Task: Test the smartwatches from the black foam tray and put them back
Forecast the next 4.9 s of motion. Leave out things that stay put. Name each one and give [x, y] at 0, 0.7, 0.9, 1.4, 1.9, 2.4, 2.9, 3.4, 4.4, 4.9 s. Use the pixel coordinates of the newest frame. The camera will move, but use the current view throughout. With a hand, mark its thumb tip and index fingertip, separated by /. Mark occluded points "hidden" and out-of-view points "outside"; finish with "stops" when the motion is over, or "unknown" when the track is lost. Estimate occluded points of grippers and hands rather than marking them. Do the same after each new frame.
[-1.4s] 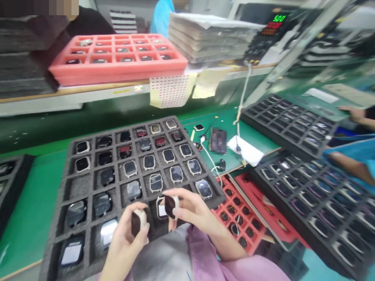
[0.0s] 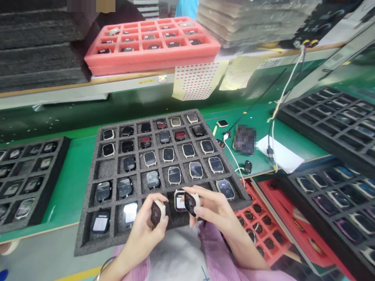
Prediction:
silver-cased smartwatch: [158, 213] [160, 206] [162, 206] [165, 206] [160, 210] [159, 211] [159, 212] [158, 213] [156, 210] [160, 205]
left hand: [167, 214]/[165, 200] [169, 212]/[165, 189] [164, 208]/[165, 186] [164, 206]/[167, 186] [168, 213]/[167, 196] [168, 214]/[168, 196] [167, 215]/[167, 197] [166, 214]/[166, 199] [164, 212]/[164, 199] [166, 209]/[164, 187]
right hand: [195, 210]/[185, 188] [196, 205]/[184, 183] [194, 201]/[185, 182] [192, 198]/[186, 175] [192, 205]/[183, 188] [192, 210]/[184, 189] [192, 211]/[184, 191] [192, 211]/[183, 192] [192, 210]/[184, 192] [195, 200]/[185, 184]

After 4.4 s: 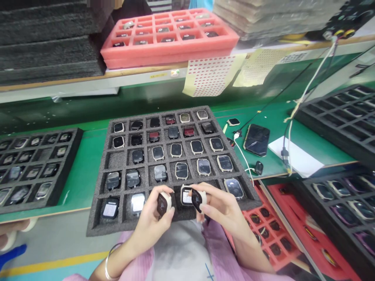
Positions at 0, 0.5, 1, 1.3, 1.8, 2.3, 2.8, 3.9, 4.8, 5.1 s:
silver-cased smartwatch: [164, 203] [168, 198] [172, 199] [172, 199] [166, 204] [166, 205] [165, 205] [165, 204] [169, 197] [171, 199]
left hand: [172, 205]/[171, 193] [174, 202]/[172, 181] [169, 198]/[174, 183] [171, 198]/[174, 183] [175, 207]/[174, 193] [174, 207]/[172, 195] [173, 206]/[173, 194] [174, 205]/[172, 193] [173, 200]/[172, 180] [169, 198]/[173, 181]
right hand: [200, 206]/[193, 187] [204, 196]/[194, 179] [201, 191]/[194, 175] [200, 191]/[194, 174] [199, 204]/[194, 183] [199, 206]/[192, 184] [199, 205]/[193, 184] [200, 207]/[193, 186] [204, 194]/[194, 176] [200, 194]/[195, 174]

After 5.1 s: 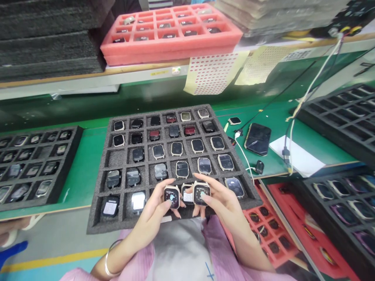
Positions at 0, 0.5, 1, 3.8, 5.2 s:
silver-cased smartwatch: [202, 194] [201, 194] [201, 194] [209, 209] [200, 194]
right hand: [201, 193]/[196, 173] [201, 193]/[196, 173] [202, 192]/[196, 172] [212, 229]/[194, 190] [202, 192]/[196, 172]

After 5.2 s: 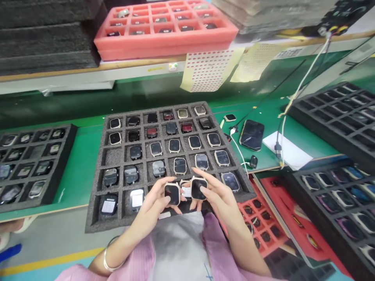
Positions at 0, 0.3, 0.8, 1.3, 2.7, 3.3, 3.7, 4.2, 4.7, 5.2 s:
left hand: [169, 195]/[174, 178] [177, 199]/[174, 181] [175, 201]/[172, 187] [175, 202]/[174, 188] [173, 202]/[173, 188] [176, 204]/[171, 178] [170, 195]/[174, 176] [173, 197]/[175, 177] [174, 201]/[173, 186] [174, 204]/[175, 190]
right hand: [200, 187]/[194, 168] [199, 189]/[195, 168] [197, 198]/[192, 178] [197, 200]/[191, 180] [199, 200]/[191, 182] [199, 194]/[192, 174] [202, 187]/[194, 170] [200, 187]/[194, 169] [197, 199]/[192, 178] [199, 200]/[193, 181]

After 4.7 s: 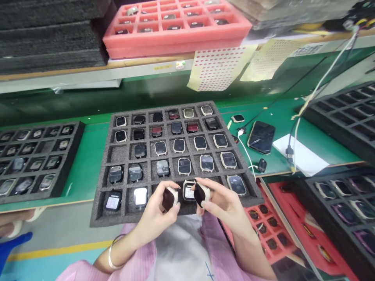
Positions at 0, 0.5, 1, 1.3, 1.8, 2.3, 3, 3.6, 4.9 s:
silver-cased smartwatch: [170, 198] [171, 200] [169, 199] [168, 199] [168, 197] [169, 198] [173, 194] [175, 194] [168, 187]
silver-cased smartwatch: [202, 194] [203, 197] [203, 197] [203, 197] [204, 196] [204, 197] [205, 191] [204, 193] [195, 187]
left hand: [178, 202]/[177, 187] [178, 205]/[179, 191] [176, 204]/[176, 188] [175, 204]/[175, 188] [176, 201]/[174, 183] [176, 202]/[175, 185] [172, 195]/[175, 176] [175, 196]/[177, 178] [175, 190]/[173, 174]
right hand: [201, 201]/[197, 180] [204, 202]/[197, 183] [204, 203]/[197, 184] [204, 202]/[197, 184] [204, 202]/[197, 183] [204, 203]/[196, 182] [205, 196]/[200, 175] [203, 194]/[201, 171] [198, 192]/[190, 171]

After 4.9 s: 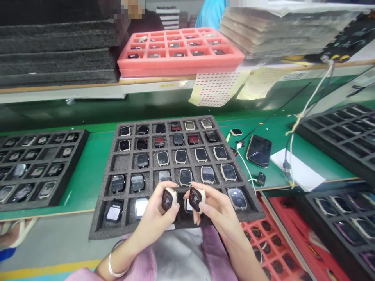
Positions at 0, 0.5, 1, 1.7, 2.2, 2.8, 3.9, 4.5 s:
silver-cased smartwatch: [169, 199] [173, 205] [170, 204] [170, 206] [170, 207] [169, 206] [176, 202] [176, 202]
left hand: [177, 202]/[175, 185] [181, 208]/[180, 194] [178, 208]/[175, 194] [178, 211]/[177, 195] [177, 211]/[176, 195] [176, 211]/[175, 194] [173, 201]/[179, 185] [175, 204]/[178, 188]
right hand: [199, 204]/[191, 183] [199, 207]/[191, 186] [197, 207]/[189, 185] [196, 211]/[189, 190] [197, 213]/[190, 193] [198, 214]/[191, 192] [201, 198]/[195, 177] [196, 205]/[194, 178]

